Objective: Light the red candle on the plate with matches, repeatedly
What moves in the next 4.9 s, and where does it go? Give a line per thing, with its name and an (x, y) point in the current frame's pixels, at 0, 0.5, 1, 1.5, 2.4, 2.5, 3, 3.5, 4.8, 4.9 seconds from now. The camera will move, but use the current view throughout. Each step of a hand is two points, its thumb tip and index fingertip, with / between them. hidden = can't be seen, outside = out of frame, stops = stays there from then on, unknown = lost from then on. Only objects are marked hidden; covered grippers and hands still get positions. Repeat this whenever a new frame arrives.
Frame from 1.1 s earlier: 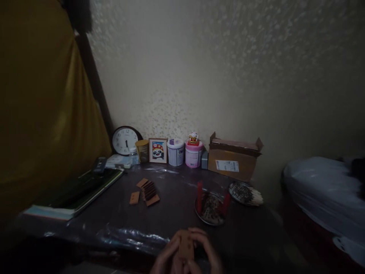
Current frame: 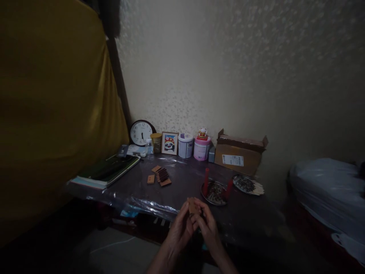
small brown matchbox: (194, 207) (194, 209) (194, 210) (198, 219) (198, 223) (198, 223) (199, 227) (199, 226) (193, 209) (192, 208)
left hand: (189, 204)/(192, 202) (191, 206)/(194, 202) (191, 205)/(195, 204) (194, 211)/(201, 210) (195, 214)/(204, 216) (196, 215)/(204, 216) (197, 216)/(204, 219) (197, 217)/(203, 214) (188, 207)/(189, 197) (188, 206)/(189, 196)
right hand: (196, 213)/(194, 202) (197, 212)/(195, 202) (196, 213)/(195, 203) (205, 209)/(203, 212) (207, 215)/(201, 215) (206, 217)/(201, 217) (207, 220)/(203, 220) (207, 220)/(205, 224) (202, 216)/(204, 217) (201, 218)/(202, 219)

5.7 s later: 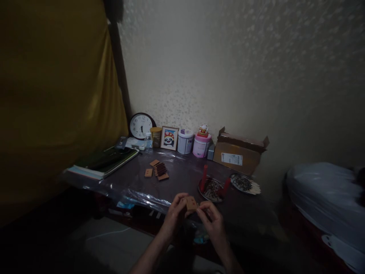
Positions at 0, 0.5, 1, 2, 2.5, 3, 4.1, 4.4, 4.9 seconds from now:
small brown matchbox: (191, 205) (193, 204) (194, 207) (193, 213) (193, 213) (194, 214) (194, 209) stops
wooden matchstick: (197, 209) (199, 207) (202, 207) (210, 202) (211, 202) (208, 206) (201, 208) stops
left hand: (187, 199)/(187, 195) (189, 202)/(191, 197) (194, 208)/(193, 202) (193, 209)/(194, 206) stops
right hand: (197, 209)/(199, 212) (199, 207)/(201, 209) (203, 206)/(205, 210) (210, 204)/(211, 199) (210, 203)/(212, 200) (212, 203)/(211, 204) (205, 210)/(203, 208) stops

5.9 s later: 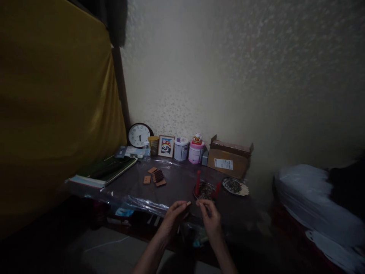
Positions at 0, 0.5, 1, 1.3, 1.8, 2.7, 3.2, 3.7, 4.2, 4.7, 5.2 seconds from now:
small brown matchbox: (185, 211) (187, 212) (186, 213) (187, 216) (188, 213) (166, 228) (165, 228) (165, 228) (164, 228) (163, 227) (161, 225)
wooden matchstick: (198, 202) (198, 203) (208, 200) (205, 204) (197, 207) (207, 200) (207, 198) (206, 195) (205, 192) (204, 184) (204, 175)
left hand: (186, 206)/(187, 205) (186, 207)/(188, 205) (186, 208)/(188, 206) (187, 210)/(189, 209) (187, 210)/(189, 208) (164, 222)/(166, 218) (160, 223)/(163, 219) (158, 222)/(162, 219) stops
right hand: (202, 205)/(199, 204) (204, 207)/(201, 205) (212, 204)/(211, 202) (209, 208)/(207, 208) (204, 212)/(201, 211) (214, 203)/(212, 203) (214, 199)/(212, 201) (213, 197)/(211, 199) (211, 194)/(209, 195) (209, 186)/(207, 186) (208, 177)/(207, 177)

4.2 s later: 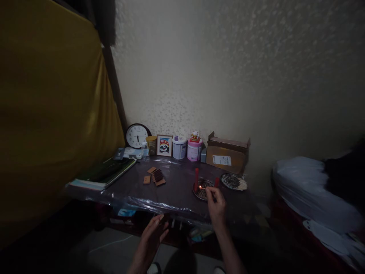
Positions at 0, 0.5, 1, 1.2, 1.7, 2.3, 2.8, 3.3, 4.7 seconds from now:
wooden matchstick: (203, 188) (201, 181) (201, 172) (201, 169) stops
right hand: (208, 190)/(206, 191) (206, 182)/(205, 183) (206, 173)/(204, 174) (205, 171)/(203, 172) (204, 169)/(202, 170) (204, 169)/(202, 170) (203, 168)/(202, 169) (203, 168)/(202, 170) (205, 168)/(206, 168)

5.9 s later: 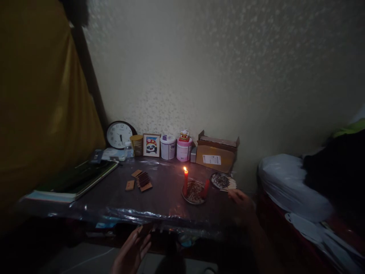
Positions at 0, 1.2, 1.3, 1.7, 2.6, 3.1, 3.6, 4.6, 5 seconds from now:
small brown matchbox: (145, 232) (147, 230) (147, 230) (148, 230) (164, 234) (164, 238) (163, 240) stops
wooden matchstick: (228, 191) (232, 181) (232, 181) hidden hidden hidden hidden hidden hidden
left hand: (136, 234)/(142, 226) (139, 232)/(144, 224) (138, 233)/(143, 224) (140, 235)/(144, 225) (160, 242)/(161, 231) (162, 245)/(163, 233) stops
right hand: (230, 191)/(228, 194) (237, 179)/(237, 180) (236, 179)/(237, 179) (239, 176)/(237, 179) (169, 235)/(167, 229) (169, 240)/(167, 234) (168, 243)/(166, 236) (166, 245)/(164, 236) (166, 245)/(164, 237)

